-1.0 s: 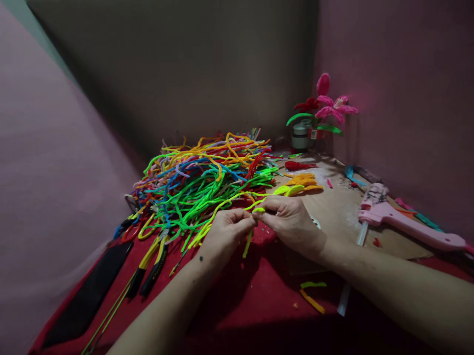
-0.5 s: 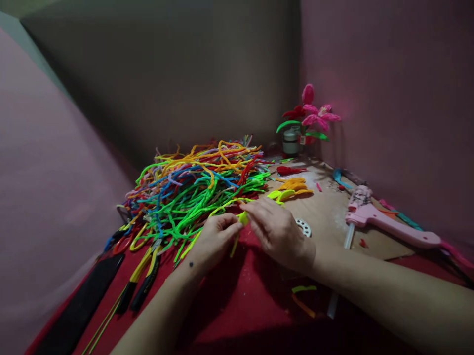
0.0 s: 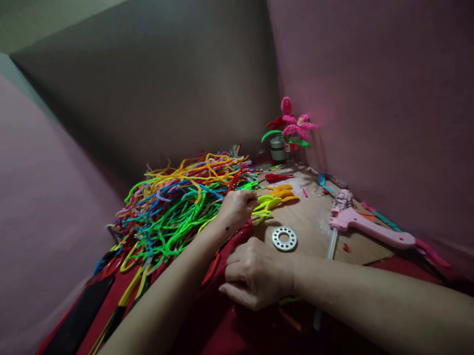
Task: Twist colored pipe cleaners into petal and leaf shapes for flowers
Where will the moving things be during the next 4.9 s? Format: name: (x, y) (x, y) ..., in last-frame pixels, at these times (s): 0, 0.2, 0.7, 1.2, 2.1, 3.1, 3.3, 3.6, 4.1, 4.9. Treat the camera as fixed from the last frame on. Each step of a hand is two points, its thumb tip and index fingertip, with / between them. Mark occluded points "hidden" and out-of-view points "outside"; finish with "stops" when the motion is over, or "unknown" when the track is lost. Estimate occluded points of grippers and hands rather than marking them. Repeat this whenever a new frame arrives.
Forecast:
neon yellow pipe cleaner: hidden hidden hidden (231, 203) (242, 216) (216, 197) (213, 204) (216, 212) (214, 216) (223, 268)
left hand: (258, 202)/(258, 205) (259, 195)/(261, 197) (237, 225)/(238, 220) (219, 210)/(219, 213) (237, 227)/(235, 237) (173, 200)/(171, 200) (165, 198)/(165, 200) (166, 202)/(158, 206) (167, 205)/(155, 212) (213, 210)/(214, 212)
right hand: (223, 290)/(236, 288) (224, 287)/(236, 285) (226, 288)/(240, 288) (227, 280)/(240, 281) (252, 195)/(249, 199) (273, 175)/(272, 172) (267, 179)/(263, 179) (265, 180)/(260, 187) (261, 184)/(264, 194) (237, 209)/(232, 217)

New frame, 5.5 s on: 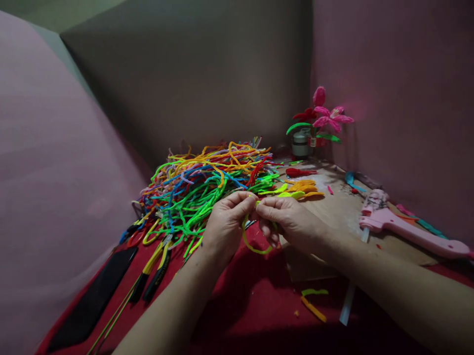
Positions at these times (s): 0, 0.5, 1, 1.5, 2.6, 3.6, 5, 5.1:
neon yellow pipe cleaner: (257, 250) (242, 211) (239, 212) (249, 195) (245, 192) (239, 189) (244, 194) (245, 194)
left hand: (257, 197)/(256, 201) (218, 180)/(218, 185) (213, 181)/(214, 182) (221, 191)/(221, 184) (258, 203)/(256, 207) (257, 202)/(249, 210) (262, 211)/(260, 217) (262, 209)/(260, 215)
right hand: (256, 207)/(259, 221) (251, 221)/(260, 235) (250, 234)/(264, 246) (258, 217)/(257, 227) (258, 216)/(253, 224) (253, 217)/(256, 228) (256, 223)/(258, 228) (257, 223)/(258, 225)

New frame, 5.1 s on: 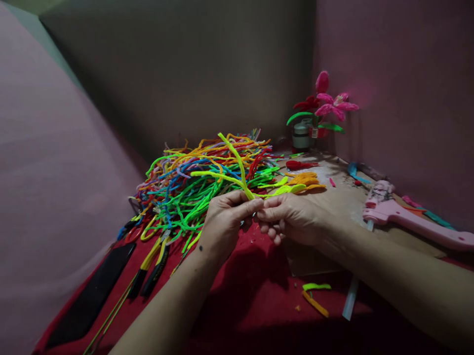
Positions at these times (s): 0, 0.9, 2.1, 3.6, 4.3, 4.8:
neon yellow pipe cleaner: (244, 186) (241, 190) (249, 192) (267, 183) (258, 193) (254, 195)
left hand: (262, 202)/(260, 208) (255, 191)/(243, 200) (261, 195)/(252, 200) (276, 213)/(267, 204) (258, 195)/(255, 198) (258, 204)/(266, 200)
right hand: (256, 217)/(257, 219) (253, 216)/(259, 228) (257, 209)/(259, 218) (264, 194)/(269, 194) (261, 206)/(266, 210) (261, 211)/(264, 211)

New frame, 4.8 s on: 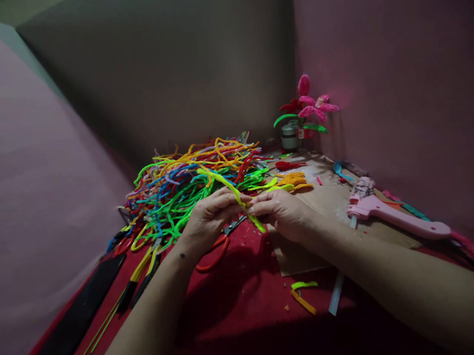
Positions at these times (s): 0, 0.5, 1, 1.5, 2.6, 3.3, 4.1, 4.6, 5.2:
neon yellow pipe cleaner: (240, 199) (241, 211) (236, 201) (244, 201) (241, 204) (246, 200) (252, 217) (254, 225) (253, 224)
left hand: (244, 208)/(252, 203) (240, 216)/(246, 217) (244, 218)/(235, 227) (241, 206)/(239, 197) (251, 208)/(240, 201) (243, 209)/(247, 211) (245, 210)/(244, 220) (248, 206)/(247, 214) (245, 206)/(245, 212)
right hand: (248, 215)/(251, 214) (248, 221)/(251, 224) (254, 216)/(252, 222) (247, 206)/(251, 214) (252, 211)/(250, 220) (254, 210)/(253, 220) (247, 213)/(252, 222) (245, 215)/(258, 220) (245, 221)/(252, 230)

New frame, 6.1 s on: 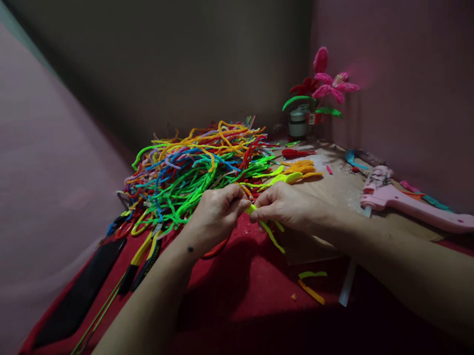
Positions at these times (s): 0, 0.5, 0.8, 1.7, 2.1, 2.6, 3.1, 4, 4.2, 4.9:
neon yellow pipe cleaner: (260, 219) (258, 218) (260, 188) (266, 183) (266, 186) (262, 186) (259, 187) stops
left hand: (248, 202)/(244, 212) (255, 203)/(250, 209) (255, 192)/(249, 202) (259, 204)/(268, 198) (264, 211)/(275, 206) (258, 204)/(259, 208) (257, 204)/(257, 212) (259, 211)/(266, 209) (258, 211)/(269, 195) (249, 189)/(249, 181)
right hand: (251, 217)/(266, 223) (251, 222)/(257, 233) (252, 190)/(258, 198) (261, 179)/(266, 179) (257, 185)/(265, 187) (256, 192)/(263, 197) (257, 196)/(264, 202) (255, 197)/(267, 203) (259, 198)/(268, 204) (255, 191)/(257, 190)

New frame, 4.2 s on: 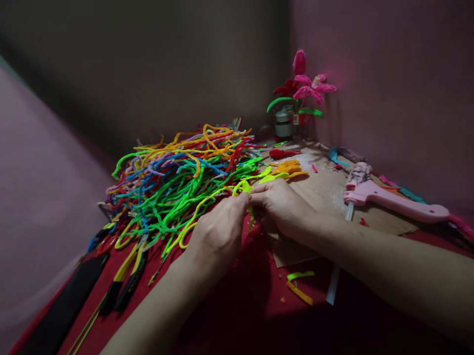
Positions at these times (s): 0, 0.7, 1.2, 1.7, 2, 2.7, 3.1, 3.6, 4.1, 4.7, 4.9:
neon yellow pipe cleaner: (244, 190) (243, 193) (247, 193) (247, 193) (247, 191) (250, 195) (251, 195) (249, 193) (235, 182) stops
left hand: (244, 216)/(254, 199) (232, 194)/(233, 186) (238, 208)/(239, 219) (243, 211)/(243, 206) (249, 206)/(246, 207) (245, 199)/(247, 200) (245, 200)/(247, 199) (245, 201)/(245, 202) (235, 194)/(233, 201) (244, 198)/(238, 203) (244, 200)/(239, 202)
right hand: (244, 203)/(253, 208) (239, 196)/(241, 195) (244, 196)/(246, 191) (245, 196)/(246, 192) (244, 194)/(248, 192) (249, 176)/(250, 182) (248, 178)/(250, 180) (247, 174)/(249, 184) (236, 208)/(242, 207) (243, 188)/(248, 195) (245, 192)/(250, 200)

